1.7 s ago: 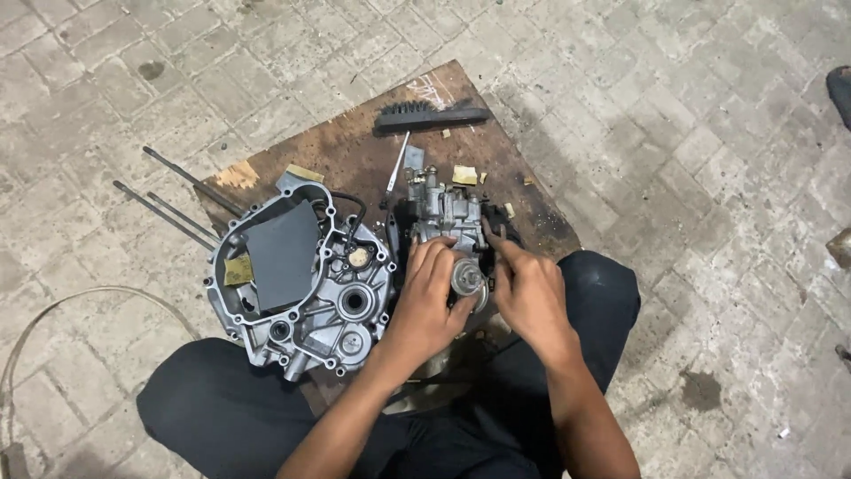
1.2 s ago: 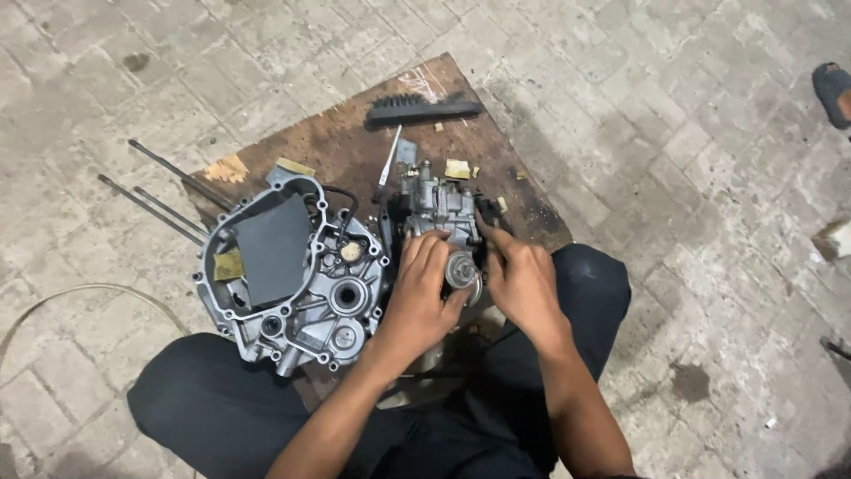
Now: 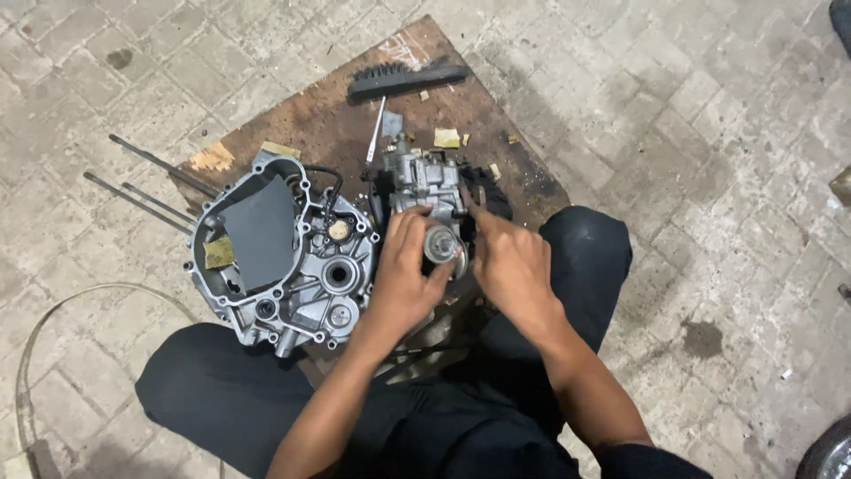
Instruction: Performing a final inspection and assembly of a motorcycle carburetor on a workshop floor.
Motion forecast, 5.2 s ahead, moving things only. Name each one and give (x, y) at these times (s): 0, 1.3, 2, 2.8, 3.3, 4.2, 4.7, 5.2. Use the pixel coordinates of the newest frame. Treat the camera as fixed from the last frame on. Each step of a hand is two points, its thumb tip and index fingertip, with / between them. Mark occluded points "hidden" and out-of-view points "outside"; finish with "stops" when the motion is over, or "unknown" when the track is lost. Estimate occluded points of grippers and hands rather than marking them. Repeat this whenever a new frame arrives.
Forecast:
silver metal carburetor: (432, 204) (434, 202) (433, 203) (436, 204) (433, 203) (435, 206) (456, 195) (475, 200)
left hand: (457, 252)/(443, 236) (463, 251)/(447, 236) (466, 252)/(450, 232) (463, 256)/(449, 234) (463, 255)/(448, 233) (495, 252)/(448, 231) (476, 254)/(462, 232) (500, 265)/(494, 237)
right hand: (488, 240)/(476, 214) (492, 208)/(495, 202) (487, 207)/(472, 197) (497, 217)/(474, 204) (494, 217)/(473, 205) (512, 181)/(499, 172) (505, 208)/(492, 202) (519, 229)/(517, 223)

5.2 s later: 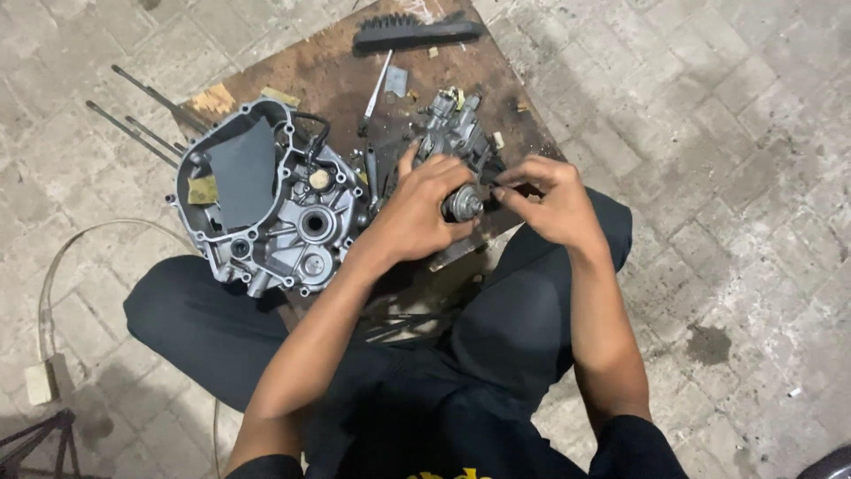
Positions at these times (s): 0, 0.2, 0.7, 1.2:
silver metal carburetor: (456, 154) (458, 152) (453, 153) (439, 150)
left hand: (473, 224)/(469, 194) (477, 222)/(473, 190) (472, 223)/(470, 189) (459, 212)/(452, 184)
right hand: (504, 191)/(502, 185) (494, 201)/(497, 189) (487, 197)/(498, 192) (444, 272)/(438, 267)

